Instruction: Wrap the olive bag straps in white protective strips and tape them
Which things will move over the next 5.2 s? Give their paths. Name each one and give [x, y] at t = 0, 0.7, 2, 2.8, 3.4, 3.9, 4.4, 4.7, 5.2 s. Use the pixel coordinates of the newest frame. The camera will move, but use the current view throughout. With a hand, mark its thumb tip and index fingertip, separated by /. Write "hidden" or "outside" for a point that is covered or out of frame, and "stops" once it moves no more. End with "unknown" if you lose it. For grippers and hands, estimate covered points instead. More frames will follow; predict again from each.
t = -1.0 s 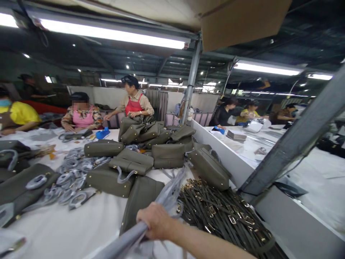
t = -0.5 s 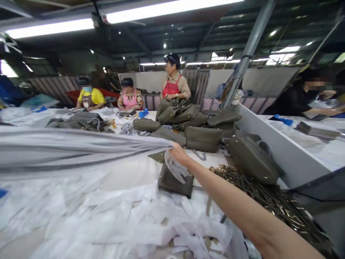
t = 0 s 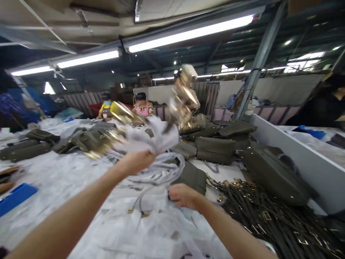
bundle of white-wrapped straps: [137, 166] [170, 189] [199, 202] [165, 200] [170, 209] [162, 212] stops
white-wrapped strap with gold clasps: hidden hidden hidden hidden hidden [208, 213] [231, 231] [243, 255] outside
right hand: [168, 187]/[170, 188] [213, 225]/[208, 238] [262, 253]/[263, 258] [211, 213]/[215, 213] [224, 215]/[225, 213] [219, 212]/[220, 211] [234, 213]/[232, 247] [244, 225]/outside outside

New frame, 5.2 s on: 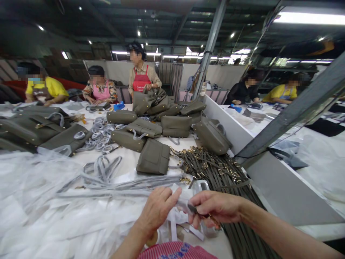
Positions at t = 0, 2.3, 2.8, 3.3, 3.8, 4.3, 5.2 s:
white-wrapped strap with gold clasps: [183, 204] hidden [175, 159] [162, 190] [153, 171] [162, 171] [160, 140]
left hand: [177, 203]/[181, 190] [137, 182]/[143, 171] [160, 178]/[167, 169] [134, 208]/[125, 229] [152, 181]/[154, 165] [132, 205]/[139, 230] [154, 172]/[161, 176]

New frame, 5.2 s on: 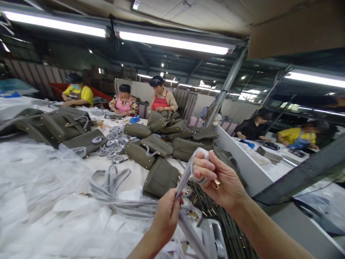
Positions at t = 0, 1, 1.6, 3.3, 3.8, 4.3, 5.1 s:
white-wrapped strap with gold clasps: [194, 165] [159, 199] [196, 201] [191, 222] [190, 253] outside outside
left hand: [180, 196]/[184, 202] [153, 185]/[163, 209] [184, 208]/[187, 212] [190, 231]/[192, 228] [191, 240]/[192, 251] [192, 245]/[198, 255] outside
right hand: [209, 152]/[203, 157] [183, 222]/[193, 241] [208, 191]/[210, 221] [197, 224]/[177, 232] outside outside outside/[195, 253]

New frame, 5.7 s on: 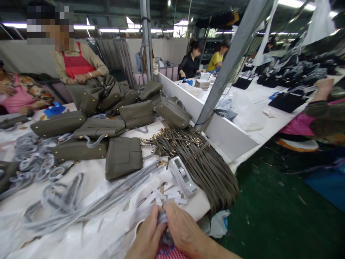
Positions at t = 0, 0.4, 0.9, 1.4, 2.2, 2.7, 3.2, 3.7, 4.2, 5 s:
white-wrapped strap with gold clasps: [163, 222] [168, 225] [172, 225] [173, 224] [168, 226] [110, 206] [111, 211] [104, 210] [105, 200] [113, 201]
short white paper strip: hidden hidden hidden hidden hidden hidden [148, 201] [146, 197] [134, 206] [128, 228]
left hand: [164, 221]/[166, 214] [166, 214]/[168, 220] [171, 218]/[168, 218] [169, 217]/[176, 236] [160, 224]/[170, 232] [105, 208]/[111, 212] [105, 212]/[113, 214] [98, 213]/[106, 212] [103, 205]/[109, 203] [110, 203]/[118, 205]
right hand: [174, 221]/[162, 210] [172, 218]/[166, 217] [172, 218]/[168, 203] [175, 219]/[172, 209] [174, 216]/[171, 217] [161, 205]/[165, 204] [156, 203]/[156, 203] [154, 190]/[154, 192] [150, 197]/[151, 203] [142, 233]/[143, 231]

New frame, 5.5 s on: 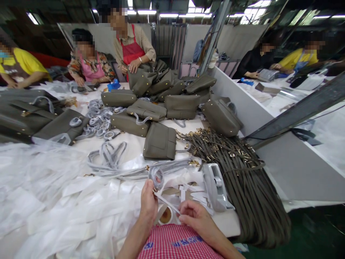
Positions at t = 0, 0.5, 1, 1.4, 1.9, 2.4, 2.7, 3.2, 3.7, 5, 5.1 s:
white-wrapped strap with gold clasps: [156, 177] [165, 179] [166, 179] [166, 179] [173, 185] [173, 188] [171, 190] [170, 192] [166, 186] [175, 185] [175, 184]
short white paper strip: [167, 204] [174, 197] [173, 197] [176, 198] [179, 199] [176, 201] [174, 204] [173, 204] [173, 194] [185, 203] [185, 203]
left hand: [155, 178]/[158, 181] [162, 180]/[166, 183] [162, 182]/[166, 183] [163, 182]/[165, 181] [170, 189]/[171, 189] [169, 187]/[172, 189] [169, 189]/[171, 194] [167, 190]/[168, 198] [163, 186]/[166, 190] [176, 192]/[180, 186] [177, 193]/[182, 185]
right hand: [179, 220]/[182, 217] [175, 223]/[182, 217] [173, 200]/[173, 209] [173, 204]/[170, 197] [175, 203]/[172, 195] [184, 206]/[178, 195] [182, 204]/[178, 196] [178, 207]/[174, 196] [177, 196]/[174, 203] [181, 192]/[177, 197] [181, 191]/[176, 194]

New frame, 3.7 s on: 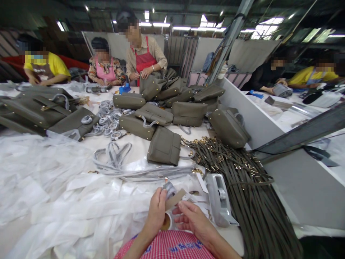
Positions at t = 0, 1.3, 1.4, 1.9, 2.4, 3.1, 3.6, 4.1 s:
white-wrapped strap with gold clasps: [169, 191] [178, 191] [178, 190] [186, 187] [187, 201] [189, 202] [186, 205] [184, 212]
short white paper strip: [175, 199] [187, 211] [187, 210] [194, 211] [197, 225] [194, 217] [195, 221] [194, 230]
left hand: [165, 190]/[168, 195] [179, 198]/[183, 192] [179, 199]/[185, 191] [185, 197]/[193, 186] [186, 207]/[188, 189] [191, 208]/[190, 200] [188, 205]/[186, 201] [186, 209]/[182, 210]
right hand: [180, 202]/[176, 209] [184, 198]/[179, 203] [184, 197]/[178, 200] [193, 197]/[185, 191] [188, 212]/[186, 206] [194, 201]/[188, 197] [190, 212]/[191, 203] [201, 245]/[185, 229]

